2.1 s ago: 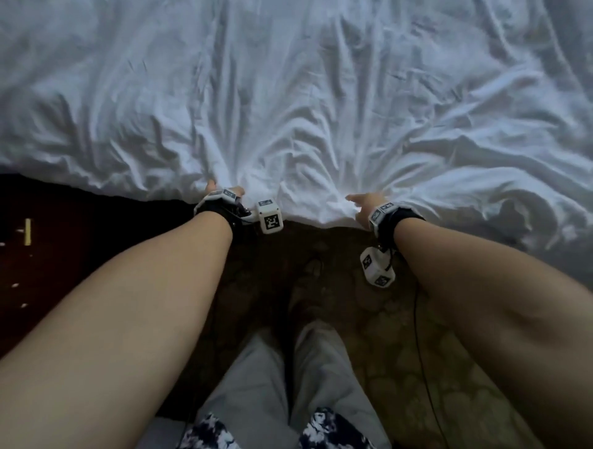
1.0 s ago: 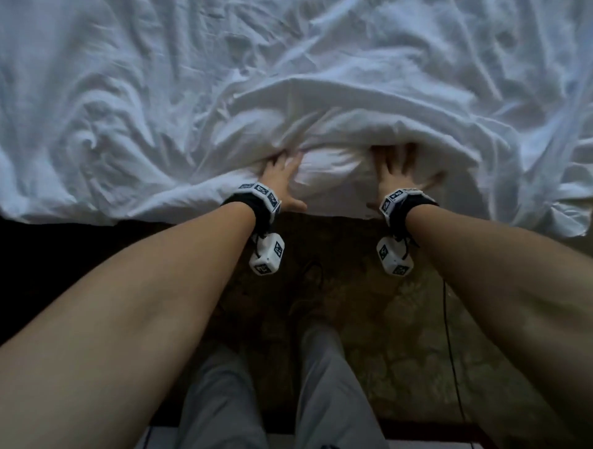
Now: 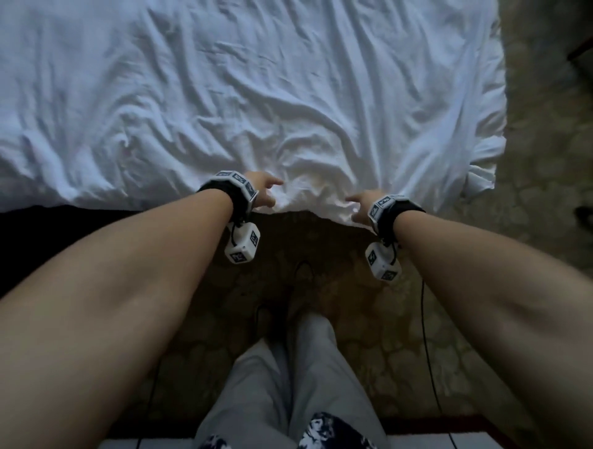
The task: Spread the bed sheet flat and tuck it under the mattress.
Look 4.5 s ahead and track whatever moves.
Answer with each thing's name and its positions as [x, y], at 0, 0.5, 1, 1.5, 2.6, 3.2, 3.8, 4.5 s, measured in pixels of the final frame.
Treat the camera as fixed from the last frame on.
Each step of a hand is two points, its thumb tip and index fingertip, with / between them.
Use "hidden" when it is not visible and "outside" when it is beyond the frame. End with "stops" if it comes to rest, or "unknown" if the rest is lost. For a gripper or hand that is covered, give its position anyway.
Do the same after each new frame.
white bed sheet: [264, 93] outside outside outside outside outside outside outside
left hand: [271, 202]/[281, 179] [221, 110]/[214, 72] outside unknown
right hand: [358, 213]/[346, 195] [307, 120]/[302, 100] outside unknown

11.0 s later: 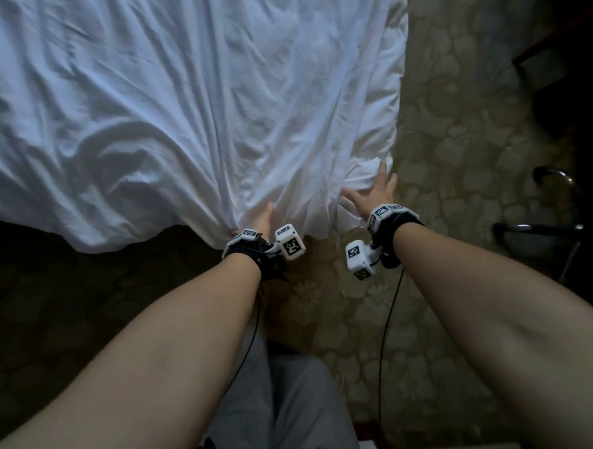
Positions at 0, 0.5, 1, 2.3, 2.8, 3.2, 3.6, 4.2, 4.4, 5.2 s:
white bed sheet: [204, 93] [242, 115] [272, 123] outside stops
right hand: [342, 192]/[382, 162] [368, 184]/[368, 150] [402, 216]/[397, 187] outside outside outside outside unknown

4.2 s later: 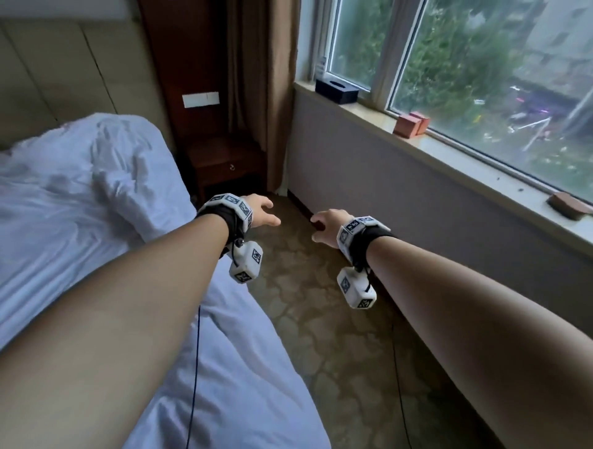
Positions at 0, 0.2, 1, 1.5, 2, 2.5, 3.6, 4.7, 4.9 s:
white bed sheet: [69, 236] [69, 236] [69, 236] [69, 236] [69, 236] [139, 223] [156, 176] [120, 155] [119, 137]
left hand: [280, 223]/[270, 207] [281, 188]/[269, 176] [211, 136]/[194, 136] [171, 169]/[160, 175] [168, 192]/[163, 196] [179, 214]/[166, 212] [196, 171]/[189, 175] [143, 147]/[142, 151] [150, 132]/[150, 136]
right hand: [312, 237]/[311, 218] [305, 196]/[302, 182] [242, 135]/[235, 133] [194, 166]/[185, 166] [183, 183]/[171, 188] [171, 192]/[164, 198] [198, 159]/[193, 166] [150, 130]/[152, 133] [165, 121]/[166, 123]

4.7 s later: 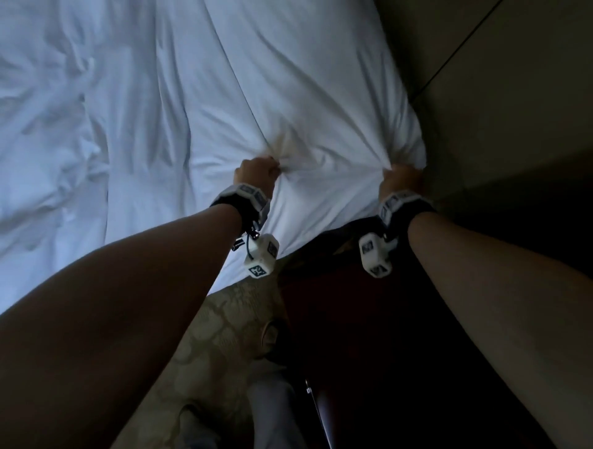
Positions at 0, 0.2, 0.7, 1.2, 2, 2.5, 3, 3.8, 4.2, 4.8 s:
white bed sheet: [158, 120] [133, 100] [127, 74] [127, 74] outside outside outside stops
left hand: [278, 168]/[275, 166] [322, 181]/[322, 179] [312, 161]/[306, 148] [347, 9]/outside outside outside outside unknown
right hand: [391, 170]/[392, 173] [434, 212]/[439, 214] [416, 186]/[410, 188] [409, 74]/[409, 77] outside [449, 47]/[457, 44] [469, 3]/outside unknown

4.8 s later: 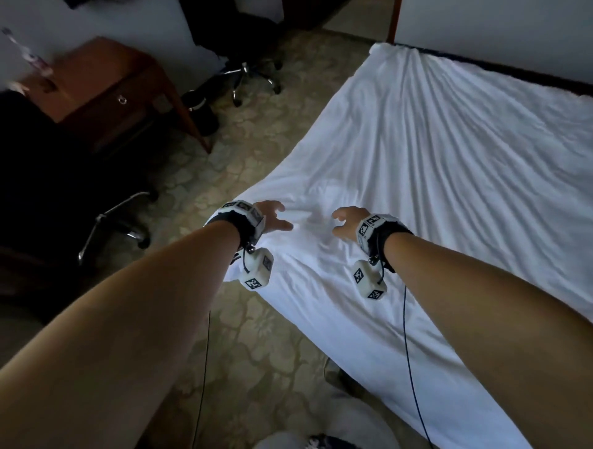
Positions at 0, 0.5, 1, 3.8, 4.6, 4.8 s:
white bed sheet: [454, 185] [454, 185] [329, 180] [309, 239] [346, 187] [346, 187]
left hand: [291, 226]/[279, 209] [227, 198]/[218, 194] [229, 211]/[223, 206] [209, 232]/[215, 227] [182, 142]/[188, 139] [160, 112]/[166, 107]
right hand: [332, 231]/[333, 216] [262, 204]/[266, 195] [243, 214]/[271, 202] [223, 263]/[235, 267] [206, 196]/[222, 195] [191, 169]/[210, 167]

